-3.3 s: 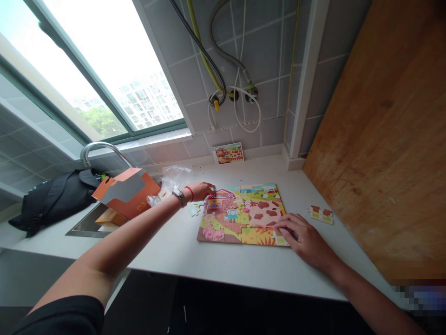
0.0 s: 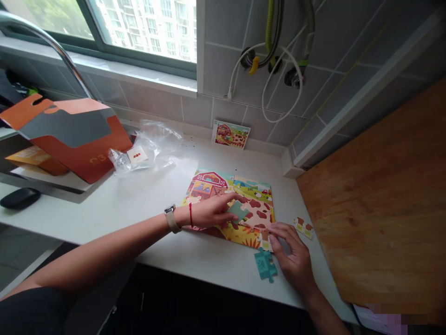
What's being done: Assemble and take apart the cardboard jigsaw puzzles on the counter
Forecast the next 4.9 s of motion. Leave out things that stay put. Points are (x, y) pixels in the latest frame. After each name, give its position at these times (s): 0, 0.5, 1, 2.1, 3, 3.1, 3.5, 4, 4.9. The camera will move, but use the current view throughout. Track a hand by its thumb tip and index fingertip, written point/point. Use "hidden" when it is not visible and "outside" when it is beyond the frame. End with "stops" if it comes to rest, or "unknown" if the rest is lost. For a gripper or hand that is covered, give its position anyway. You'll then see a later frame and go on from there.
light green sky puzzle piece: (238, 211) (239, 208) (247, 232) (230, 233) (253, 183) (250, 181) (245, 178) (249, 169) (246, 178)
left hand: (237, 217)/(242, 206) (236, 207)/(231, 217) (231, 213)/(236, 213) (224, 212)/(234, 216) (230, 212)/(234, 216) (230, 213)/(233, 216) (235, 178)/(240, 173) (249, 169)/(242, 165) (229, 178)/(236, 176)
right hand: (273, 237)/(267, 233) (245, 213)/(245, 207) (248, 221)/(246, 223) (232, 242)/(228, 230) (244, 184)/(244, 181) (242, 182)/(242, 179) (249, 182)/(246, 178) (255, 173)/(257, 170) (251, 173)/(248, 172)

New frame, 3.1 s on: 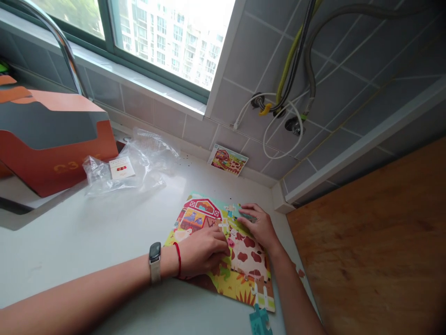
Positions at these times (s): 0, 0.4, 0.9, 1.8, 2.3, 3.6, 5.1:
light green sky puzzle piece: (247, 216) (243, 213) (247, 203) (242, 210) (248, 214) stops
left hand: (226, 255)/(228, 260) (234, 212)/(239, 206) (247, 203)/(240, 197) (224, 208)/(231, 206) (226, 210)/(232, 207) (239, 228)/(245, 222) outside/(281, 321)
right hand: (239, 216)/(238, 212) (246, 217)/(244, 211) (253, 208)/(254, 204) (248, 207)/(244, 205) (256, 213)/(252, 210) (252, 219)/(247, 213) (256, 214)/(251, 212)

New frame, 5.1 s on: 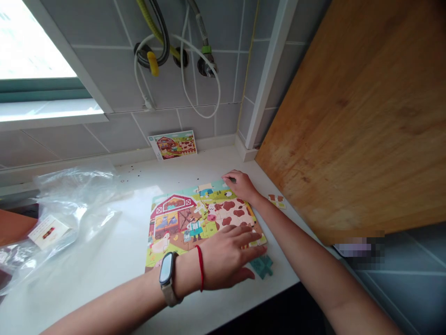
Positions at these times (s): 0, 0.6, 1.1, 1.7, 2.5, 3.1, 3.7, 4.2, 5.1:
light green sky puzzle piece: (218, 185) (218, 185) (215, 188) (210, 189) stops
fence puzzle piece with teal back: (262, 265) (219, 216) (196, 189) hidden hidden hidden (203, 198) (201, 194) (210, 181)
left hand: (257, 274)/(268, 249) (228, 206)/(235, 207) (204, 185)/(207, 185) (198, 180)/(204, 179) (205, 188)/(207, 185) (199, 193)/(203, 186) (197, 211)/(210, 198) (195, 199)/(207, 193) (201, 190)/(206, 181)
right hand: (225, 178)/(220, 179) (224, 181)/(220, 181) (215, 192)/(210, 185) (212, 192)/(208, 187) (213, 189)/(208, 187) (214, 190)/(208, 186) (214, 190)/(209, 185) (214, 190)/(209, 184) (209, 186)/(217, 183)

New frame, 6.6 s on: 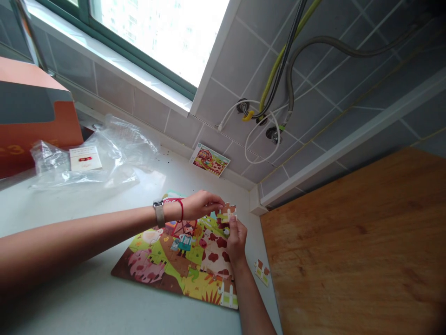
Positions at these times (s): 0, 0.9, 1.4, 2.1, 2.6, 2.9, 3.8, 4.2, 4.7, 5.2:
fence puzzle piece with teal back: (228, 213) (229, 216) (224, 219) (219, 263) (214, 277) (202, 286) (194, 283) (198, 282) (199, 285) (194, 287)
left hand: (222, 207)/(223, 212) (218, 218)/(223, 217) (217, 226)/(217, 216) (212, 278)/(220, 254) (210, 281)/(222, 272) (196, 289)/(213, 273) (191, 294)/(192, 289) (192, 294)/(190, 292) (192, 290)/(191, 292) (192, 285)/(193, 290)
right hand: (233, 215)/(220, 223) (240, 216)/(231, 229) (240, 219)/(223, 225) (241, 212)/(225, 220) (236, 212)/(222, 221) (233, 212)/(220, 221) (230, 213)/(218, 222) (235, 214)/(224, 221) (257, 270)/(254, 246) (259, 276)/(254, 260)

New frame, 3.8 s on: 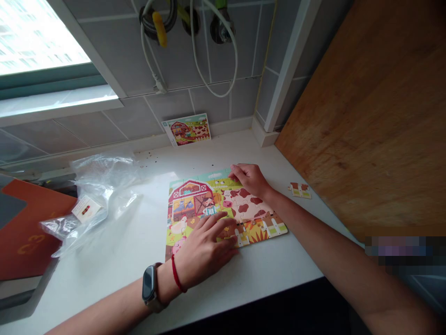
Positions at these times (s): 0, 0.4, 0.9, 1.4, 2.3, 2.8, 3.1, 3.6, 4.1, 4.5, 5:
fence puzzle piece with teal back: (238, 236) (240, 234) (240, 238) (239, 246) stops
brown and green fence puzzle piece: (300, 190) (300, 190) (300, 190) (297, 192) (255, 230) (255, 242) stops
left hand: (236, 247)/(237, 242) (236, 247)/(235, 246) (234, 245)/(235, 246) (232, 242)/(236, 244) (233, 247)/(242, 239) (239, 259)/(246, 241) (206, 260)/(216, 245) (173, 276)/(172, 248) (174, 279)/(174, 254) (175, 281)/(172, 269) (174, 285)/(172, 267)
right hand: (231, 165)/(229, 179) (236, 162)/(233, 175) (293, 192)/(281, 174) (299, 196)/(287, 186) (266, 243)/(245, 238) (280, 225)/(275, 212) (271, 230)/(265, 216) (272, 230)/(263, 221) (273, 232)/(262, 223) (280, 244)/(269, 234) (277, 243)/(269, 232)

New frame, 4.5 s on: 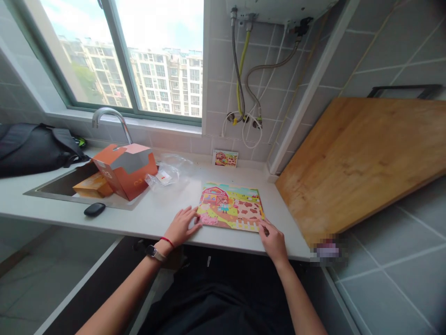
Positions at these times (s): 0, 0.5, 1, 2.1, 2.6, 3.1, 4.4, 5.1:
small white packet with red label: (164, 177) (164, 177) (164, 177) (164, 177) (164, 177) (164, 177) (167, 285) (158, 301)
left hand: (201, 224)/(198, 221) (201, 224)/(200, 218) (201, 223)/(203, 217) (202, 225)/(204, 217) (176, 174)/(171, 172) (173, 179)/(160, 177) (185, 275)/(182, 277) (168, 300)/(169, 296)
right hand: (261, 226)/(256, 223) (260, 225)/(257, 223) (257, 226)/(255, 224) (259, 225)/(254, 223) (260, 225)/(255, 222) (260, 225)/(255, 220) (261, 227)/(257, 223) (179, 283)/(181, 282)

